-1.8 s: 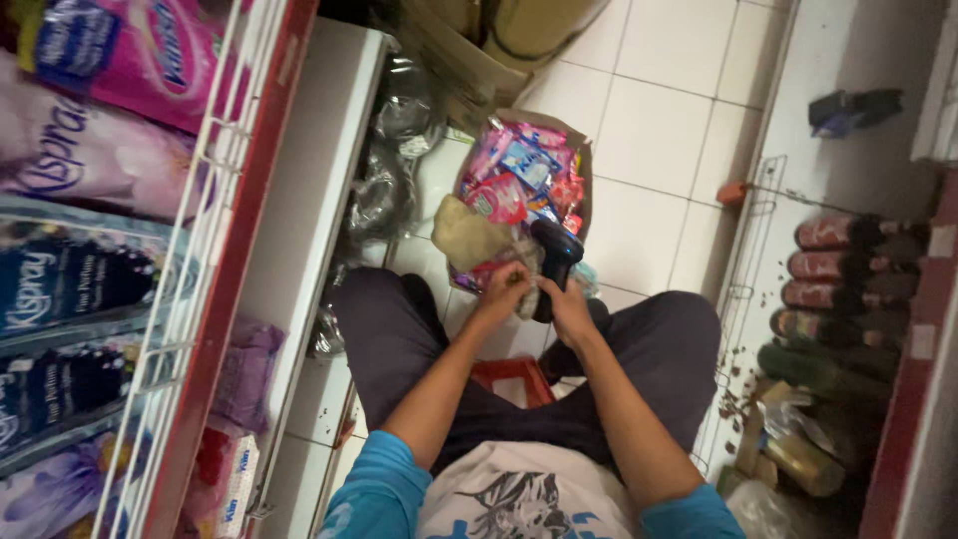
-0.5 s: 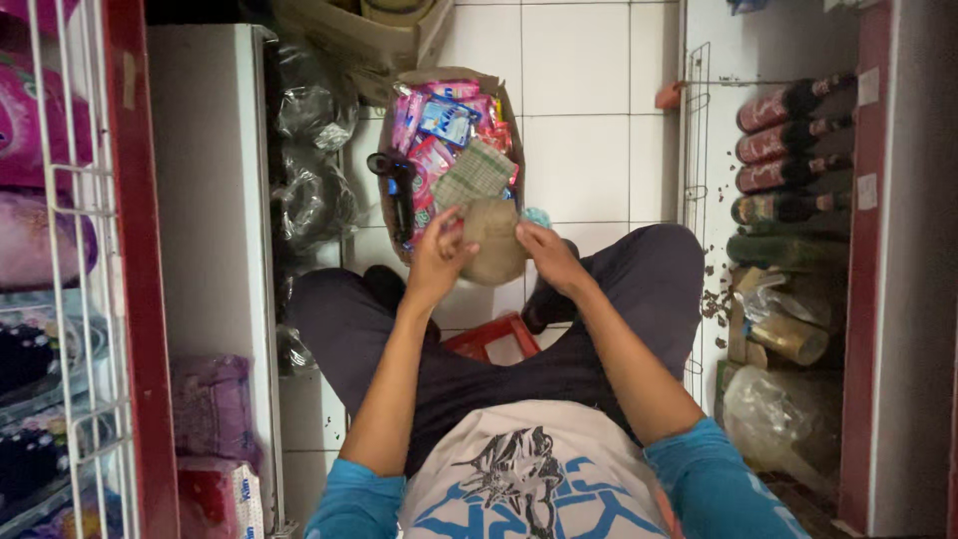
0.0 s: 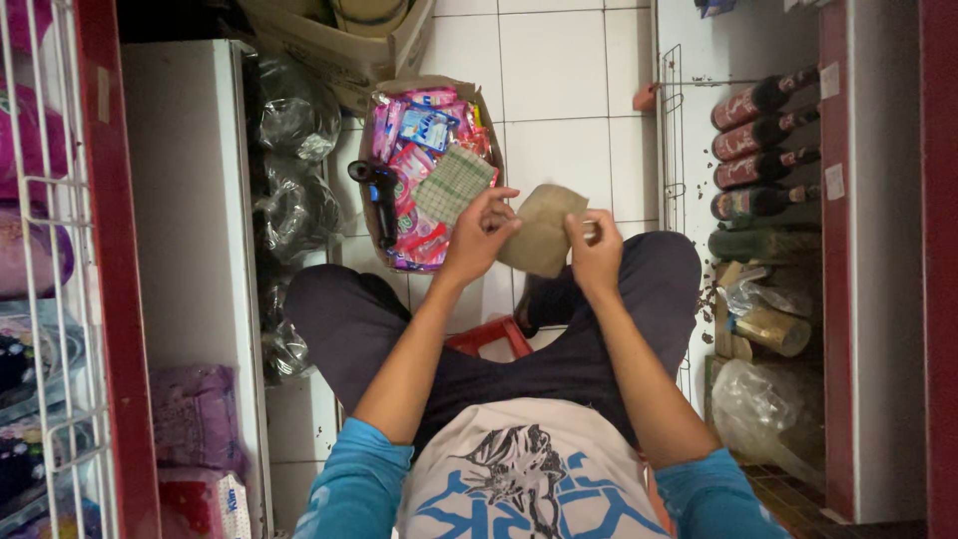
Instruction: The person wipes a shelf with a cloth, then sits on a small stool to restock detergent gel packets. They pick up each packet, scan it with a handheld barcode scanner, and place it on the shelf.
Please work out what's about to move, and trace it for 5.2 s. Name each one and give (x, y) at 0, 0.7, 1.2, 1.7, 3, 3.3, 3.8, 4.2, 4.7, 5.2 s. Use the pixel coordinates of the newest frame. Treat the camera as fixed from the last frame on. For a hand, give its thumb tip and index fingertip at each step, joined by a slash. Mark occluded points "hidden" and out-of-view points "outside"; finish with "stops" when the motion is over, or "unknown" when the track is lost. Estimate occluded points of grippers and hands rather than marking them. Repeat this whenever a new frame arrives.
black handheld barcode scanner: (377, 195) (377, 195) (377, 195) (377, 195) (377, 195) (377, 195) (377, 195) (377, 195) (384, 203) (410, 217)
plain tan cloth: (542, 229) (520, 230) (508, 230) stops
green checked cloth: (454, 184) (454, 184) (454, 184) (446, 206) (385, 244) (336, 269) (389, 286) (409, 228) stops
purple and red detergent gel packet: (424, 249) (444, 244) (417, 235) (394, 224) (330, 287) (302, 297) (294, 303) (317, 260) (290, 247) (306, 228)
left hand: (516, 227)/(513, 199) (429, 228)/(432, 224) (421, 217)/(421, 222) (428, 248)/(429, 243) (358, 252)/(337, 230) (344, 267)/(361, 233) (300, 288)/(334, 261) (334, 251)/(362, 239) (305, 248)/(340, 222) (346, 248)/(347, 225)
right hand: (568, 215)/(577, 218) (482, 240)/(484, 208) (443, 231)/(442, 214) (456, 205)/(461, 183) (406, 290)/(395, 254) (380, 322)/(346, 276) (447, 289)/(415, 274) (405, 239)/(413, 213) (388, 216)/(381, 179) (422, 217)/(426, 180)

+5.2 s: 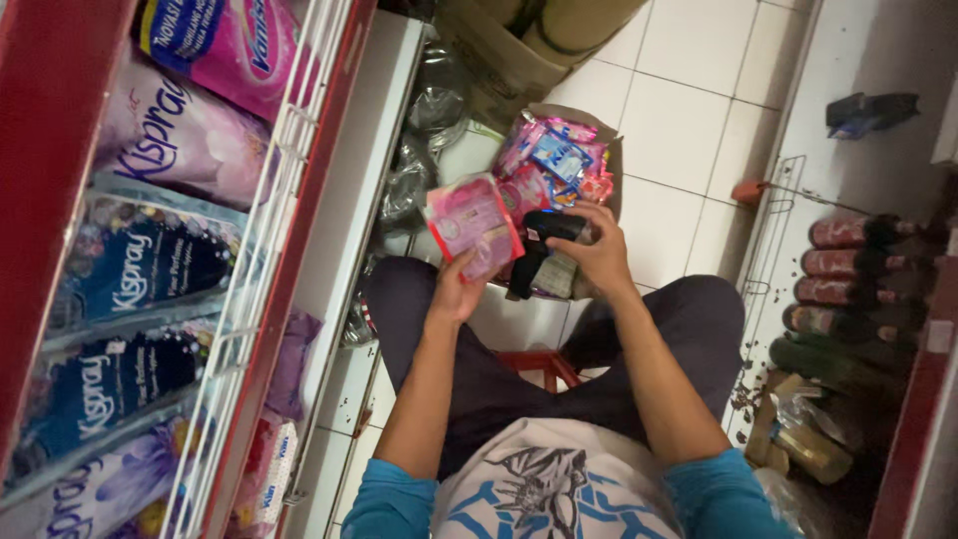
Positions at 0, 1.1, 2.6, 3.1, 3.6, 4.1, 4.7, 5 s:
black handheld barcode scanner: (542, 241) (676, 262) (590, 310) (567, 262) (511, 249) (507, 256) (502, 264) (502, 264)
purple and red detergent gel packet: (473, 226) (582, 220) (495, 241) (473, 254) (458, 263) (499, 225) (218, 303) outside
left hand: (469, 248)/(472, 227) (607, 255)/(588, 223) (542, 271)/(531, 262) (503, 283)/(484, 264) (487, 294)/(465, 275) (482, 286)/(442, 241) (208, 431)/(97, 398) outside
right hand: (553, 244)/(570, 213) (627, 269)/(640, 260) (565, 342)/(568, 321) (550, 267)/(554, 272) (517, 249)/(526, 238) (543, 223)/(538, 207) (353, 280)/(334, 246) (75, 351)/(52, 293)

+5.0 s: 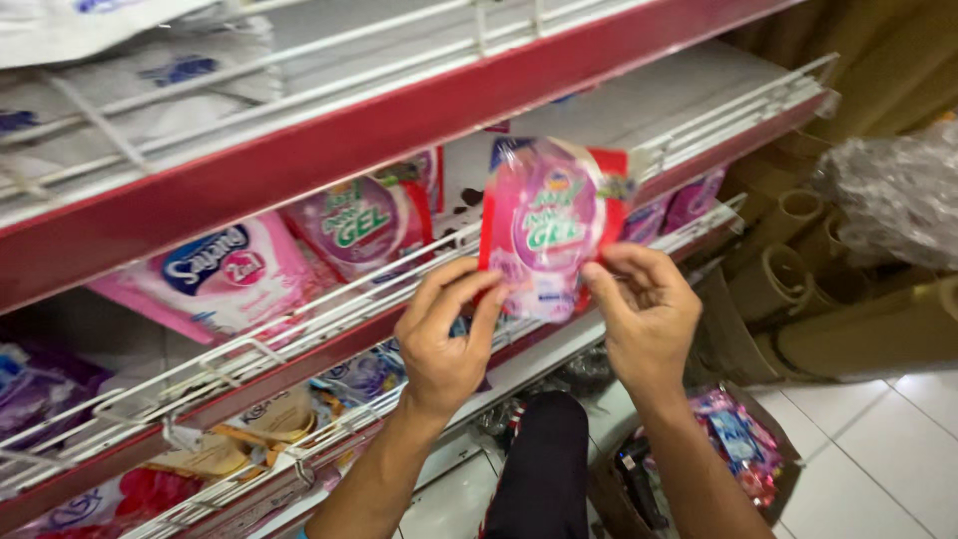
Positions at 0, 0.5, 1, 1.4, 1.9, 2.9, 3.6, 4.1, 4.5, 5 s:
black handheld barcode scanner: (632, 472) (632, 472) (632, 472) (632, 472) (632, 472) (632, 472) (644, 486) (641, 482) (650, 487) (648, 489)
green checked cloth: (674, 500) (674, 500) (674, 500) (674, 500) (674, 500) (674, 500) (674, 500) (670, 497) (682, 463) (681, 451)
purple and red detergent gel packet: (549, 228) (500, 186) (470, 172) (461, 171) (461, 171) hidden hidden hidden hidden hidden
pink and red detergent gel packet: (675, 440) (675, 440) (675, 440) (675, 440) (675, 440) (675, 440) (675, 440) (675, 440) (675, 440) (702, 439)
left hand: (500, 291)/(489, 274) (472, 247)/(462, 216) (450, 228)/(433, 196) (470, 255)/(448, 227) (475, 248)/(443, 211) (679, 471)/(688, 452) (631, 504)/(644, 478) (635, 498)/(648, 470) (643, 491)/(655, 454) (648, 475)/(645, 466)
right hand: (591, 272)/(606, 253) (519, 241)/(546, 178) (484, 198)/(497, 180) (491, 210)/(504, 201) (483, 216)/(487, 214) (702, 470)/(693, 467) (662, 520)/(677, 513) (681, 513)/(686, 513) (691, 470)/(697, 460) (697, 459)/(700, 459)

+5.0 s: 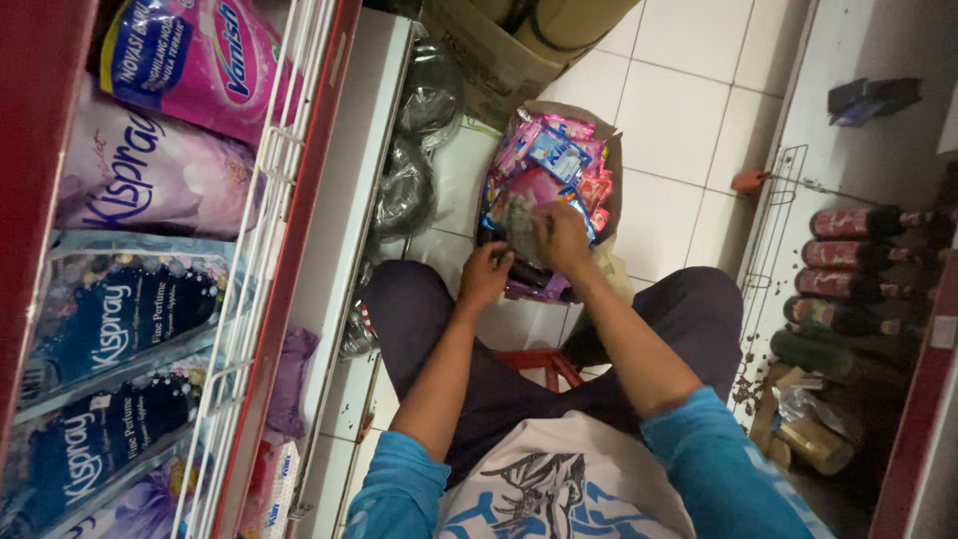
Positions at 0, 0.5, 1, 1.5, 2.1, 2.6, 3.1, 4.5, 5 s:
black handheld barcode scanner: (518, 268) hidden hidden hidden hidden hidden hidden (506, 250) (547, 279)
green checked cloth: (521, 223) (519, 283) (594, 278) (547, 313) (567, 307) (613, 286) (553, 292) (536, 228) (536, 228)
pink and red detergent gel packet: (531, 190) (506, 218) (489, 294) (515, 289) (495, 289) (552, 296) (488, 305) (459, 256) (477, 276)
left hand: (511, 256)/(504, 245) (478, 233)/(497, 224) (494, 322)/(477, 288) (533, 349)/(531, 312) (458, 311)/(474, 282) (547, 321)/(490, 274) (485, 332)/(500, 308) (471, 290)/(461, 255) (495, 315)/(458, 256)
right hand: (537, 218)/(540, 215) (551, 280)/(553, 270) (623, 296)/(635, 278) (554, 354)/(524, 325) (585, 333)/(581, 300) (578, 315)/(590, 296) (558, 318)/(560, 282) (515, 264)/(521, 254) (540, 308)/(546, 304)

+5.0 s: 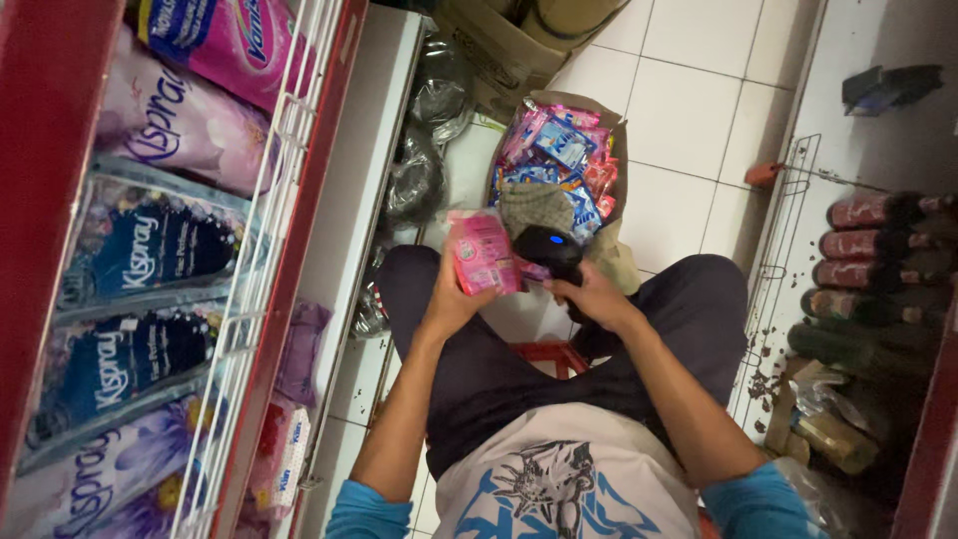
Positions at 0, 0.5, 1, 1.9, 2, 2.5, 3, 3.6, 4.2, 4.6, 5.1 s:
black handheld barcode scanner: (549, 253) (578, 277) (578, 270) (521, 252) (522, 250) (502, 259) stops
green checked cloth: (534, 208) (534, 208) (534, 208) (534, 208) (534, 208) (536, 206) (506, 237) (544, 225) hidden hidden hidden
pink and red detergent gel packet: (482, 252) (506, 241) (508, 238) (483, 249) (484, 246) (484, 244) (484, 257) (486, 246) (380, 240) outside outside
left hand: (498, 287)/(463, 229) (520, 301)/(519, 252) (522, 296)/(522, 246) (512, 287)/(494, 243) (511, 288)/(494, 243) (512, 284)/(486, 229) (512, 292)/(470, 223) (511, 283)/(461, 223) (380, 315)/(292, 253) (102, 429)/outside unknown
right hand: (544, 285)/(550, 281) (588, 295)/(585, 269) (591, 287)/(591, 270) (542, 246)/(539, 243) (551, 238)/(554, 228) (546, 228)/(543, 220) (497, 269)/(486, 243) (529, 251)/(533, 227) (443, 236)/(415, 229) (173, 320)/(138, 248) outside

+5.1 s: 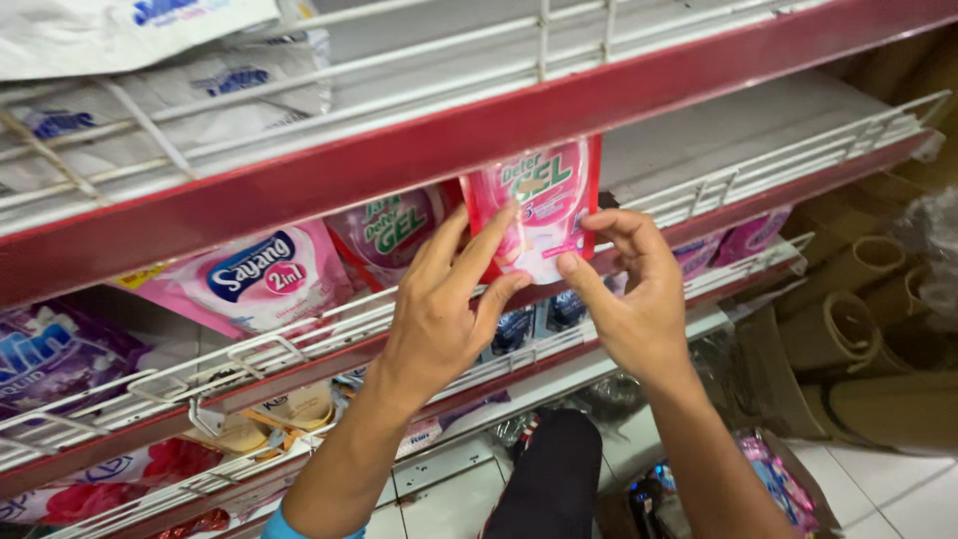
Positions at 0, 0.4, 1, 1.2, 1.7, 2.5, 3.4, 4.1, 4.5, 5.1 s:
black handheld barcode scanner: (647, 502) (647, 502) hidden hidden hidden (677, 520) outside outside outside hidden
green checked cloth: hidden hidden hidden hidden hidden (706, 523) outside outside outside (757, 534)
pink and red detergent gel packet: (536, 202) (508, 194) (499, 193) (498, 194) (502, 203) hidden hidden hidden hidden hidden
purple and red detergent gel packet: hidden hidden hidden hidden hidden hidden (693, 524) (709, 517) (731, 507) (712, 501)
left hand: (530, 281)/(510, 207) (491, 232)/(479, 210) (486, 254)/(476, 221) (490, 261)/(476, 223) (491, 263)/(470, 233) (674, 519)/(680, 511) outside/(688, 530) (704, 529)/(711, 519) (712, 495)/(710, 480) (695, 476)/(699, 448)
right hand: (565, 265)/(591, 225) (530, 224)/(549, 202) (529, 231)/(539, 221) (528, 227)/(535, 224) (532, 235)/(539, 224) outside outside outside outside outside/(762, 536)

